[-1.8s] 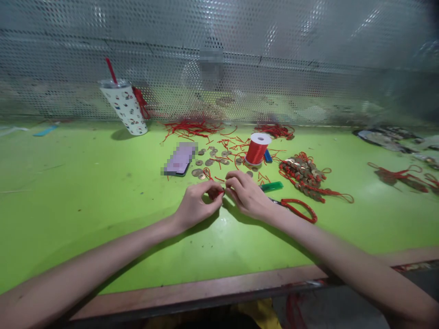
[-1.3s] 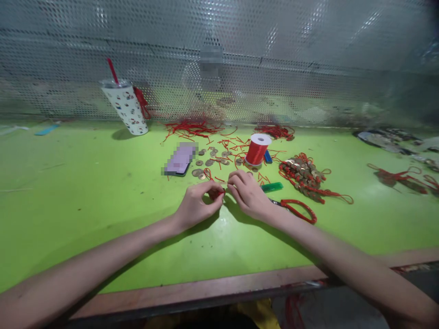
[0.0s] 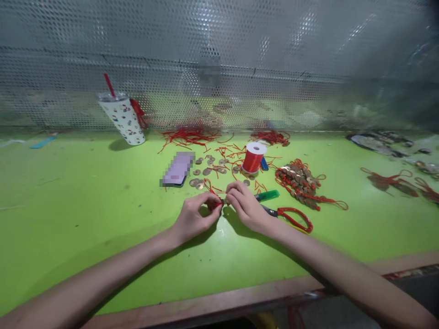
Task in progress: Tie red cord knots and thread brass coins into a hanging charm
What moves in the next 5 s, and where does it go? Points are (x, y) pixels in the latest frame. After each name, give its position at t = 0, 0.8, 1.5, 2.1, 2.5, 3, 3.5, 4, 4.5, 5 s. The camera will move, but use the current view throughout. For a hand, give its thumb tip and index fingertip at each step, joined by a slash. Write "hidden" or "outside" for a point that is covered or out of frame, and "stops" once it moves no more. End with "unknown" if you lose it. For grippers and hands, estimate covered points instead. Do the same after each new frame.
red cord and brass coin charm: (219, 202) (227, 205) (223, 200) (228, 201) (227, 215) (220, 194) (227, 198) (304, 159) (290, 171) hidden
left hand: (220, 207)/(223, 206) (219, 207)/(222, 204) (218, 200)/(216, 199) (225, 203)/(227, 194) (236, 216)/(236, 207) (220, 182)/(222, 186) (231, 185)/(231, 187) (227, 185)/(230, 187) (228, 200)/(230, 202) (223, 201)/(224, 207)
right hand: (228, 197)/(227, 204) (223, 212)/(222, 207) (230, 202)/(227, 200) (234, 189)/(233, 199) (230, 191)/(229, 187) (222, 202)/(223, 192) (221, 203)/(222, 205) (303, 160)/(294, 166) (278, 184)/(280, 184) (252, 198)/(256, 189)

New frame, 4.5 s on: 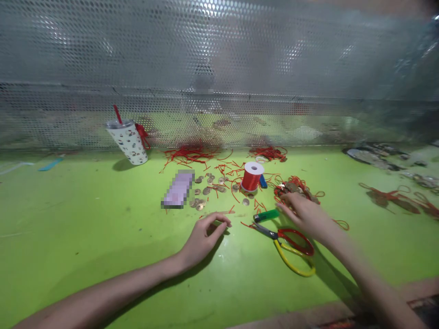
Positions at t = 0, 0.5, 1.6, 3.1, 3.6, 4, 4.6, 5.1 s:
spool of red cord: (252, 177) (252, 177) (260, 156) (237, 204) (253, 183) (262, 168) (246, 170) (245, 170)
green lighter: (266, 216) (260, 212) (284, 224) stops
length of red cord: hidden hidden hidden hidden (194, 277) (197, 275) (176, 278) (186, 273)
left hand: (228, 222)/(231, 224) (224, 224)/(225, 229) (221, 211)/(223, 205) (246, 252)/(239, 217) (203, 211)/(199, 241) (197, 251)/(191, 286) (179, 240)/(182, 257) (187, 248)/(188, 262)
right hand: (278, 204)/(281, 203) (253, 218)/(257, 208) (252, 167)/(262, 138) (238, 191)/(232, 186) (255, 172)/(253, 171) (266, 156)/(263, 158) (236, 166)/(249, 156) (228, 234)/(229, 232)

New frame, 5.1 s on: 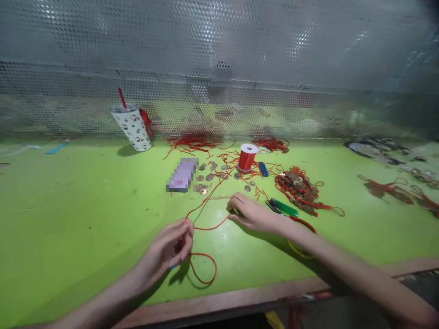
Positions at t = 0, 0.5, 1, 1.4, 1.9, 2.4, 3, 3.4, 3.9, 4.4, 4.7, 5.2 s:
length of red cord: (191, 247) (172, 272) (199, 261) (213, 241) (219, 245) stops
left hand: (192, 224)/(193, 237) (167, 274)/(165, 282) (179, 267)/(194, 264) (203, 264)/(217, 256) (213, 285)/(219, 283) (208, 308)/(228, 309) (236, 204)/(230, 198) (235, 205)/(230, 207) (235, 215)/(229, 219) (230, 210)/(224, 208) (229, 213)/(228, 214) (232, 210)/(229, 217)
right hand: (229, 217)/(230, 215) (271, 175)/(271, 172) (258, 183)/(253, 183) (224, 220)/(218, 228) (229, 192)/(226, 194) (227, 184)/(227, 187) (225, 192)/(221, 195) (227, 187)/(225, 191) (234, 181)/(228, 185) (226, 193)/(235, 206) (220, 207)/(217, 208) (221, 199)/(222, 208)

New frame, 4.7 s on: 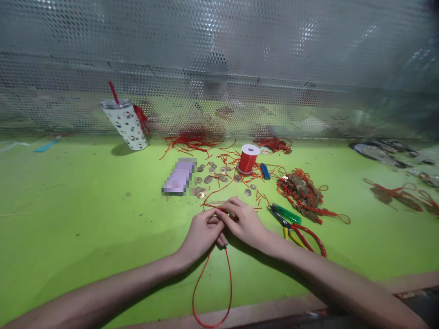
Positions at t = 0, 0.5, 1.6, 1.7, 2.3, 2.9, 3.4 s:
length of red cord: (219, 256) (219, 255) (226, 248) (225, 248) (228, 258) (226, 255) (226, 254)
left hand: (228, 220)/(228, 220) (232, 217)/(229, 223) (228, 247)/(226, 256) (226, 255)/(223, 264) (232, 234)/(220, 246) (228, 199)/(221, 190) (229, 202)/(224, 194)
right hand: (219, 212)/(216, 214) (220, 205)/(221, 213) (221, 196)/(222, 198) (221, 196)/(222, 198) (221, 196)/(222, 198) (223, 194)/(223, 197) (225, 188)/(225, 194)

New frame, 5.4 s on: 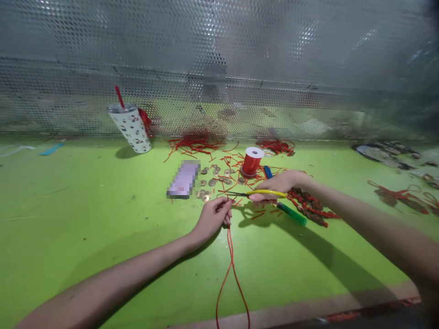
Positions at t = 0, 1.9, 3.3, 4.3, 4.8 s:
red and yellow handled scissors: (259, 195) (256, 201) (256, 203) (270, 228) (277, 223)
right hand: (248, 201)/(261, 195) (247, 212)/(262, 216) (242, 209)/(261, 216) (269, 228)/(275, 225) (222, 220)/(220, 222)

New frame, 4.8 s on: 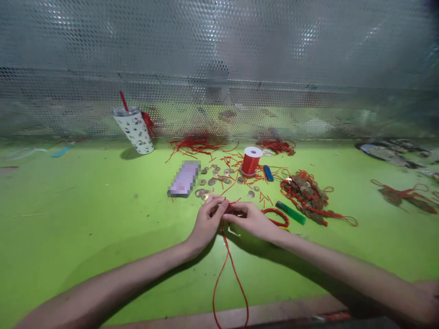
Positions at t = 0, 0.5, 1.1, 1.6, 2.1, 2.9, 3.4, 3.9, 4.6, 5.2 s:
red and yellow handled scissors: (272, 219) (272, 219) (272, 219) (272, 219) (272, 219) (310, 217) (318, 220) stops
length of red cord: (228, 257) (229, 259) (229, 258) (228, 256) (228, 253) (228, 255) (232, 258) (214, 230) (226, 250) (227, 251)
left hand: (230, 203)/(231, 212) (197, 164)/(194, 157) (198, 171)/(195, 165) (208, 167)/(206, 160) (231, 203)/(230, 207) (225, 204)/(224, 208) (237, 208)/(238, 211) (189, 231)/(193, 237) (217, 304)/(239, 297) (216, 282)/(237, 288)
right hand: (220, 217)/(219, 220) (220, 223)/(225, 227) (221, 224)/(225, 229) (223, 216)/(225, 219) (228, 211)/(225, 213) (318, 219)/(320, 222) (253, 231)/(246, 213) (237, 224)/(237, 233) (226, 195)/(231, 198) (224, 197)/(227, 198)

